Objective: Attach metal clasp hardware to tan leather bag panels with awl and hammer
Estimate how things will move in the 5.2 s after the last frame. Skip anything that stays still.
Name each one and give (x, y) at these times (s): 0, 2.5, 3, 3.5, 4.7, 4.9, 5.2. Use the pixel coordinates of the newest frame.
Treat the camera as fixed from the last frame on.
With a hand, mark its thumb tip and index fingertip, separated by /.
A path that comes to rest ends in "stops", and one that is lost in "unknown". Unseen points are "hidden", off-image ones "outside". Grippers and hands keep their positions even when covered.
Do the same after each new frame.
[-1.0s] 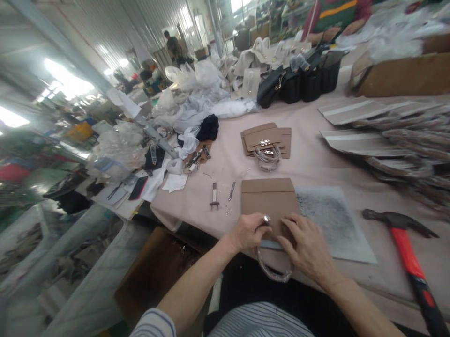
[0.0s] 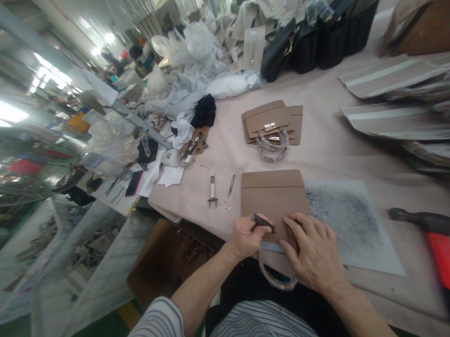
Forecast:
red-handled claw hammer: (442, 262) hidden hidden outside stops
flat metal chisel: (262, 222) (272, 227) (272, 225) (272, 227) hidden hidden hidden
left hand: (268, 224)/(270, 225) (280, 228)/(280, 225) (280, 229)/(279, 227) (281, 231)/(280, 225) (231, 186)/(227, 187) (235, 183)/(231, 186) (241, 189)/(239, 185)

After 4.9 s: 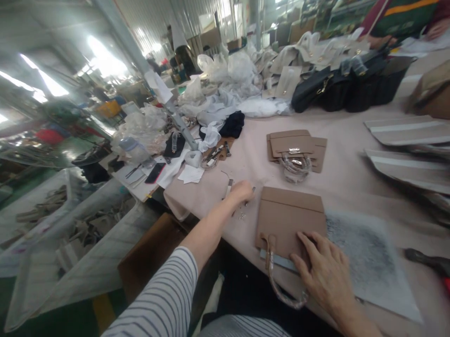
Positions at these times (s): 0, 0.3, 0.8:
thin metal awl: (252, 191) (255, 200) (283, 228)
left hand: (254, 195)/(250, 197) (262, 202)/(259, 197) (294, 232)/(291, 234)

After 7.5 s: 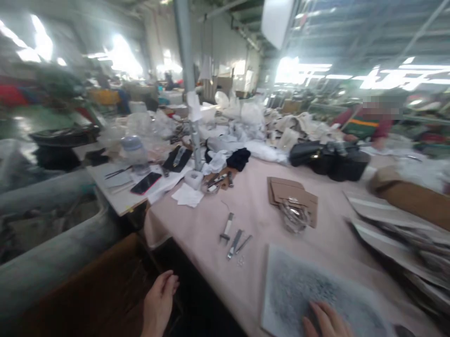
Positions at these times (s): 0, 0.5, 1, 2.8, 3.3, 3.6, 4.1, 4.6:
tan bag panel with metal clasp: (289, 195) (289, 195) (292, 208) hidden (308, 291) (316, 301) (335, 325) outside
two-pronged metal punch: (227, 227) (227, 227) (227, 227) (227, 227) (227, 227) (227, 227) (229, 227) (299, 301)
left hand: (170, 271)/(173, 273) (304, 235)/(305, 228) (303, 252)/(297, 247) unknown

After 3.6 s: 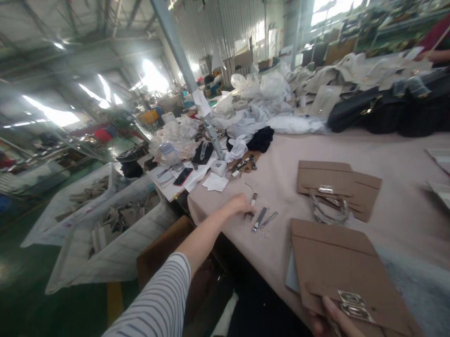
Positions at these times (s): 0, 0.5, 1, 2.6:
tan bag panel with metal clasp: (352, 274) (366, 293) (387, 309) (365, 300)
two-pronged metal punch: (253, 202) (251, 205) (310, 261) (295, 274)
left hand: (253, 209)/(244, 207) (257, 215)/(253, 216) (340, 294)/(325, 278) (317, 300)/(319, 293)

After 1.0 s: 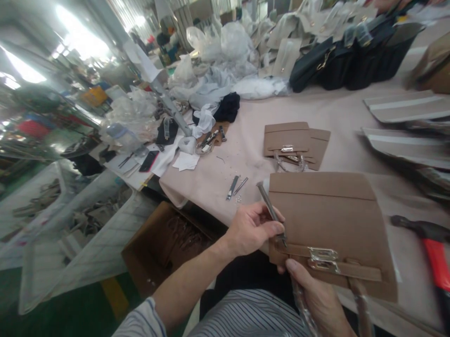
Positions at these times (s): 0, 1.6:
tan bag panel with metal clasp: (327, 229) (313, 229)
two-pronged metal punch: (271, 210) (258, 223)
left hand: (291, 228)/(282, 220) (273, 238)/(277, 233)
right hand: (289, 258)/(284, 261) (283, 261)/(282, 236)

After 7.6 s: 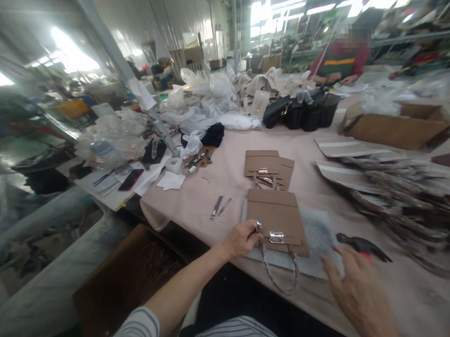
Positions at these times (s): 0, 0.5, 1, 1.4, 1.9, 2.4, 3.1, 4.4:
tan bag panel with metal clasp: (276, 221) (277, 219) (276, 226) (277, 238) (273, 239) (271, 242) (268, 236) (255, 223)
two-pronged metal punch: (258, 227) (238, 208) (281, 219) (275, 227) (274, 228) (271, 229) (270, 227) (264, 216)
left hand: (260, 235)/(262, 232) (249, 211)/(249, 215) (292, 229)/(291, 231) (290, 237)/(287, 242) (289, 240)/(288, 240) (284, 239)/(282, 244) (283, 238)/(281, 240) (271, 230)/(274, 231)
right hand: (327, 257)/(330, 250) (286, 251)/(296, 241) (292, 271)/(305, 267) (307, 271)/(292, 269) (291, 273)/(291, 287) (290, 279)/(288, 288) (286, 268)/(285, 280) (272, 252)/(271, 266)

